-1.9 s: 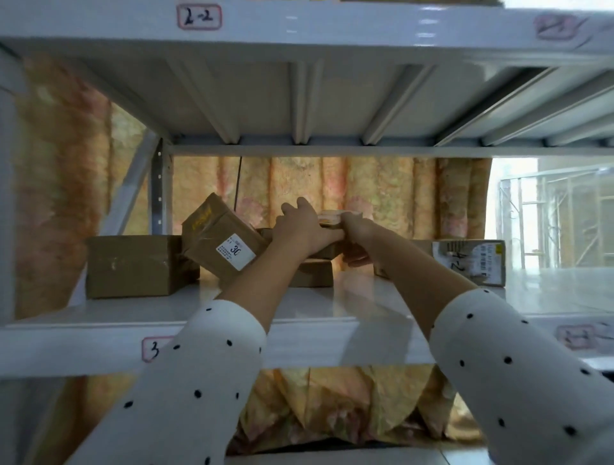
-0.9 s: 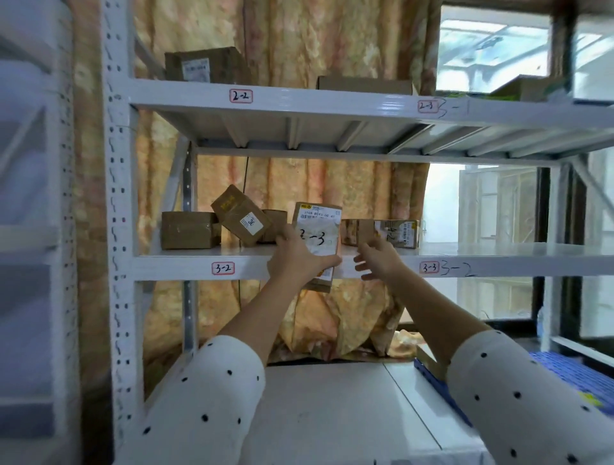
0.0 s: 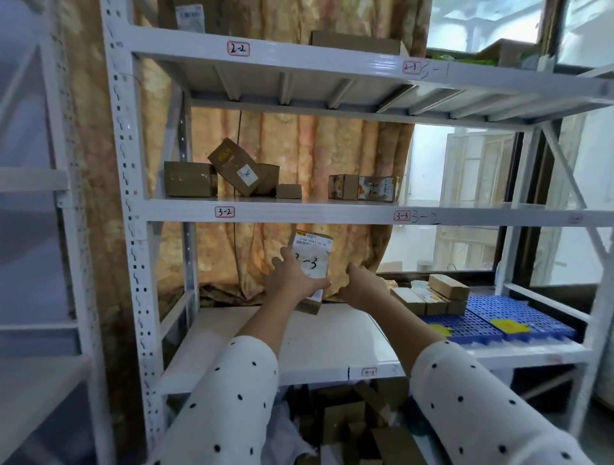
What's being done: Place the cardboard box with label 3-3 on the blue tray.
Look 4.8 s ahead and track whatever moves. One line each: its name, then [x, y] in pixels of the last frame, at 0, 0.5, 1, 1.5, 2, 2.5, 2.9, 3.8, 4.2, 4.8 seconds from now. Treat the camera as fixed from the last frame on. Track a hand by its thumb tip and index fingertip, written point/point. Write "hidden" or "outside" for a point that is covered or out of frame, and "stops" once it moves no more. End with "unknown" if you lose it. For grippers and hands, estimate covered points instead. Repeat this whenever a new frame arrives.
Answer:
cardboard box with white 3-3 label: [309, 268] [335, 291] [438, 313] [479, 304] [450, 283] [439, 277] [439, 275] [435, 286] [433, 286] [453, 283]
left hand: [331, 280]/[286, 250] [358, 303]/[313, 273] [463, 329]/[411, 290] [501, 317]/[456, 289] [467, 292]/[428, 273] [452, 283]/[417, 269] [448, 279]/[415, 269] [440, 285]/[410, 280] [430, 278]/[408, 279] [445, 273]/[429, 275]
right hand: [339, 286]/[346, 271] [379, 310]/[385, 290] [491, 341]/[502, 330] [525, 322]/[530, 304] [490, 300]/[493, 290] [471, 285]/[475, 278] [462, 276]/[463, 269] [449, 281]/[450, 274] [449, 281]/[450, 274] [469, 273]/[468, 266]

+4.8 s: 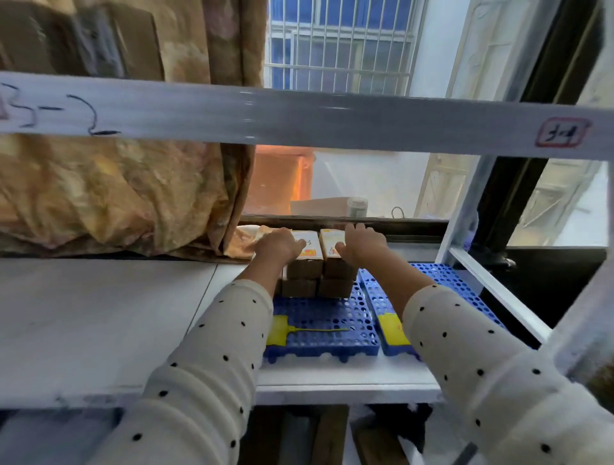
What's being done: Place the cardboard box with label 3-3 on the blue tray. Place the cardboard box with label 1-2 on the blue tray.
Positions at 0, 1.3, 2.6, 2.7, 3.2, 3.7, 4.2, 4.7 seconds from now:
left hand: [300, 239]/[283, 237] [296, 229]/[231, 119] outside outside outside outside outside outside
right hand: [339, 241]/[350, 226] [341, 221]/[402, 132] outside outside outside outside outside outside

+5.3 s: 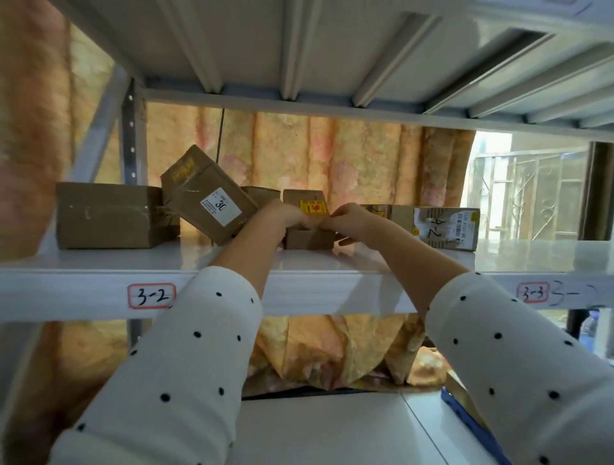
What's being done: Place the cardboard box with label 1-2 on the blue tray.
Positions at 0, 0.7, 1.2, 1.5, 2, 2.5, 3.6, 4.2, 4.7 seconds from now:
cardboard box with yellow and red fragile sticker: [308, 219] [306, 206] [404, 232] [591, 401] outside outside [538, 386] [494, 382] [481, 379]
left hand: [313, 226]/[287, 214] [327, 229]/[299, 208] [457, 281]/[366, 221] outside/[522, 365] outside outside [574, 405]/[502, 375] [524, 389]/[464, 373] [508, 380]/[449, 368]
right hand: [317, 222]/[326, 226] [319, 226]/[329, 214] [458, 236]/[438, 266] outside outside outside [589, 402]/[580, 370] [533, 374]/[522, 356] [519, 369]/[512, 362]

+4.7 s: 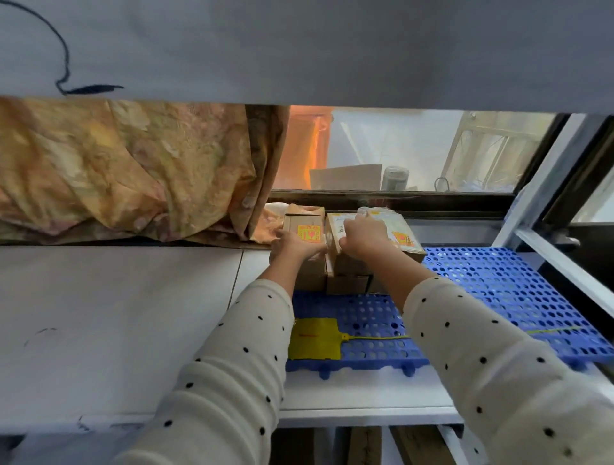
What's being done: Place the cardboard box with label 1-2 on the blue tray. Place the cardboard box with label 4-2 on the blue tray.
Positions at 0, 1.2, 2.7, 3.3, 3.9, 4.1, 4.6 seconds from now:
left hand: [330, 245]/[272, 228] [393, 246]/[357, 218] unknown
right hand: [343, 234]/[348, 225] [427, 252]/[443, 215] unknown

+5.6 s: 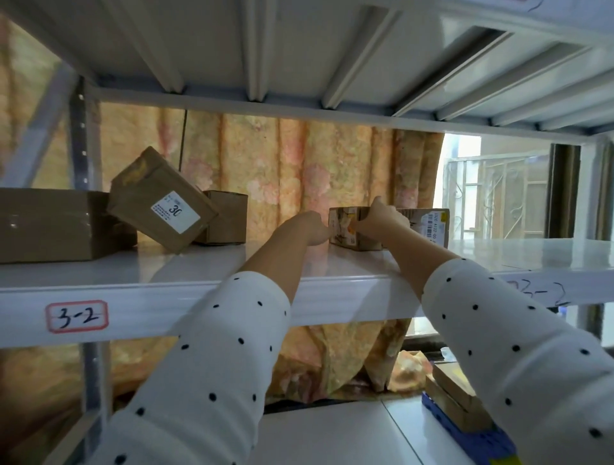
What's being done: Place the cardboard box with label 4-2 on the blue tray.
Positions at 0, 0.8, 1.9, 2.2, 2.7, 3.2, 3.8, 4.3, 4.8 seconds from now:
small taped cardboard box with printed label and handwriting: [355, 228] [325, 198] outside outside outside outside outside outside [572, 383]
left hand: [335, 228]/[316, 222] [349, 195]/[300, 197] outside outside outside outside outside outside/[605, 387] [600, 392]/[546, 373]
right hand: [353, 223]/[379, 202] [336, 226]/[343, 229] outside outside unknown

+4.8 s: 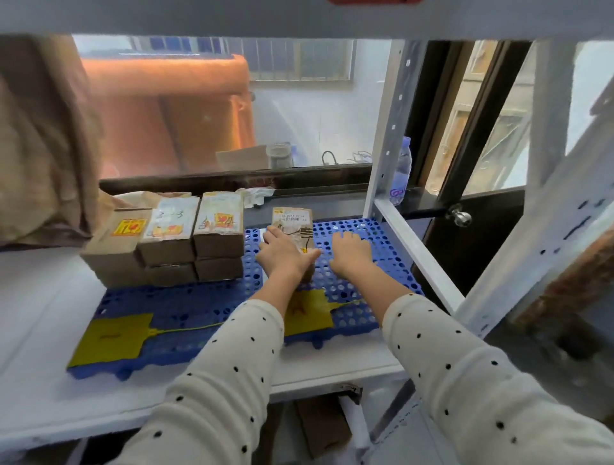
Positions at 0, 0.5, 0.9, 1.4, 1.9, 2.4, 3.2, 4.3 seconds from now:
left hand: [318, 249]/[266, 225] [308, 239]/[261, 229] [308, 228]/[259, 217] [293, 234]/[269, 214] [251, 263]/[218, 220] [196, 333]/[71, 167] unknown
right hand: [332, 257]/[338, 235] [329, 242]/[331, 227] [323, 242]/[324, 223] [327, 237]/[333, 215] [319, 236]/[342, 200] [349, 299]/[390, 168] unknown

